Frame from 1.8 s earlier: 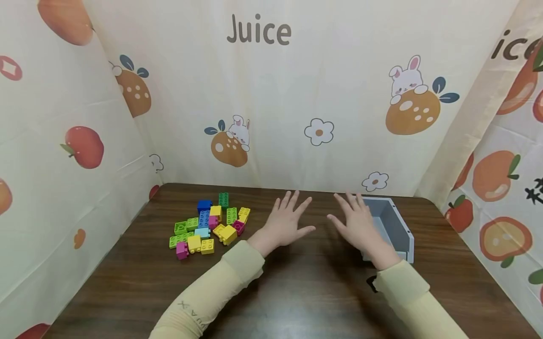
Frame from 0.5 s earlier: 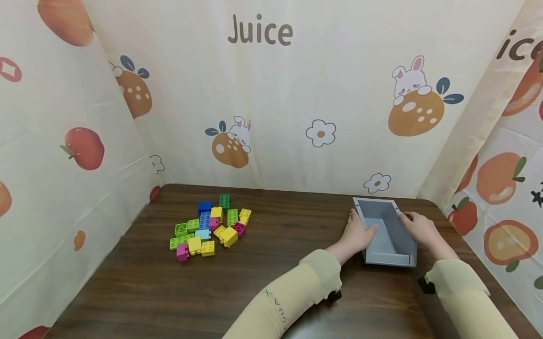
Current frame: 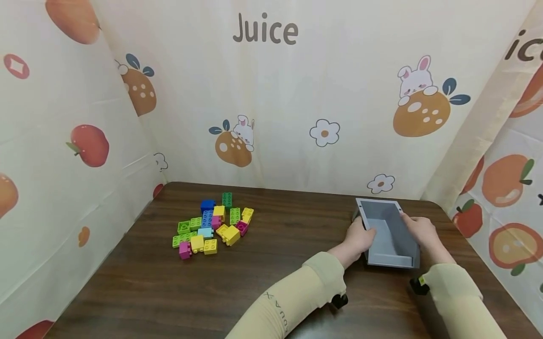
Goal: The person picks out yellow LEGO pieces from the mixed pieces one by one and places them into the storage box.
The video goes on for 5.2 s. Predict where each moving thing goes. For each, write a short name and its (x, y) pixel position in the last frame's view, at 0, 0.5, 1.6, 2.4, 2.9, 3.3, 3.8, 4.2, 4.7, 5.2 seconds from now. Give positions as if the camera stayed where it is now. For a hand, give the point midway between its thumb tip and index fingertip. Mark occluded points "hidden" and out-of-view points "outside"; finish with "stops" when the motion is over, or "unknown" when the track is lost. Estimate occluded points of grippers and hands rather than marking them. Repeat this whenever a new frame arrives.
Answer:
gray plastic storage box: (387, 234) (386, 234) (371, 235) (358, 237) (350, 239) (342, 238) (330, 238) (322, 238) (311, 239) (302, 240)
left hand: (372, 224) (372, 224) (356, 225) (340, 227) (333, 230) (326, 231) (314, 229) (305, 230) (294, 231) (284, 231)
right hand: (409, 219) (406, 217) (391, 221) (378, 225) (370, 226) (360, 226) (349, 225) (340, 226) (330, 226) (321, 227)

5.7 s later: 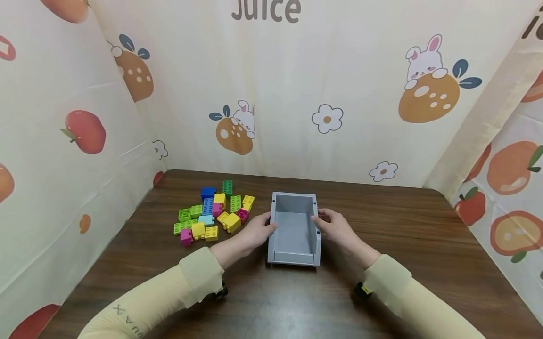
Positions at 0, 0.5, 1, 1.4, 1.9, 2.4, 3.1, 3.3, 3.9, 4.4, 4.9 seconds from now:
left hand: (276, 219) (275, 219) (275, 219) (275, 219) (271, 218) (245, 213) (224, 222) (223, 225) (225, 229) (230, 229) (232, 227)
right hand: (314, 216) (319, 213) (313, 205) stops

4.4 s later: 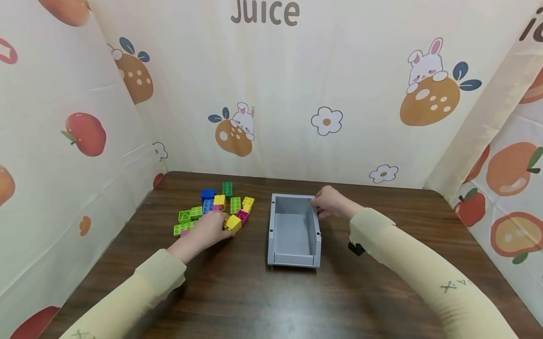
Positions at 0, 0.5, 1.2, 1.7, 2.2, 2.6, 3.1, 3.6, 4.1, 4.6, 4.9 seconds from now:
tall yellow LEGO block: (233, 223) (235, 222) (233, 213) (237, 197) (254, 189) (272, 196) (289, 206) (298, 220) (303, 229) (303, 234) (303, 234)
left hand: (231, 230) (232, 228) (232, 216) (235, 201) (254, 193) (272, 200) (288, 209) (296, 222) (300, 230) stops

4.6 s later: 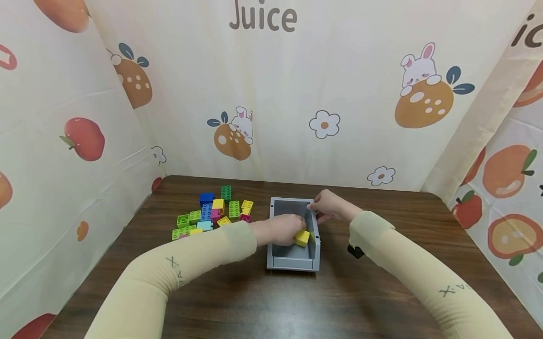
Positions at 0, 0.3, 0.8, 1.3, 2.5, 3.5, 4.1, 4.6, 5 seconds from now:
left hand: (300, 237) (300, 238) (299, 238) (299, 237) (292, 217) (247, 222) (223, 229) (214, 236) (214, 240)

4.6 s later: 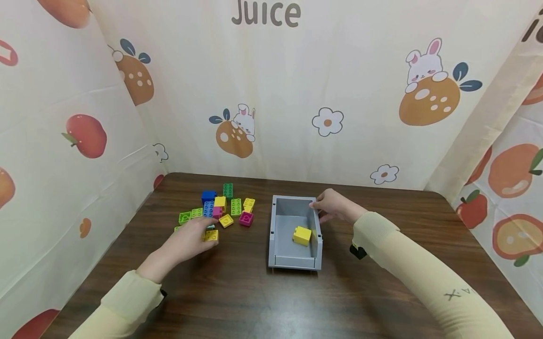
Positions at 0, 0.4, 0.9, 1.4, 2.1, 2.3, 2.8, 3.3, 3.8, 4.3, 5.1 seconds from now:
short yellow LEGO brick: (211, 235) (211, 236) (214, 235) (215, 235) (216, 231) (218, 226) (227, 219) (238, 213) (256, 214) (275, 219) (295, 234)
left hand: (216, 234) (216, 238) (217, 239) (218, 239) (218, 234) (220, 230) (228, 224) (240, 218) (259, 217) (279, 223) (298, 238)

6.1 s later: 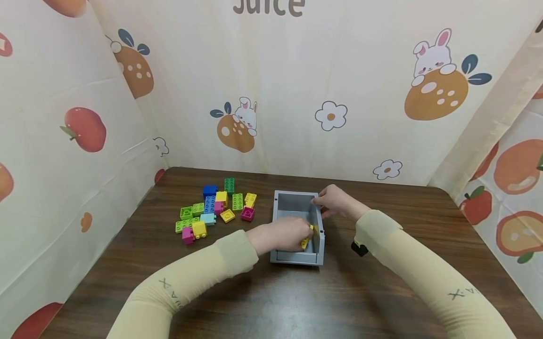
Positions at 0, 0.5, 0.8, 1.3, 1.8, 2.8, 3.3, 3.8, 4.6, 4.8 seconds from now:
left hand: (306, 247) (307, 247) (306, 248) (306, 246) (306, 246) (304, 237) (294, 231) (274, 224) (222, 219) (210, 222)

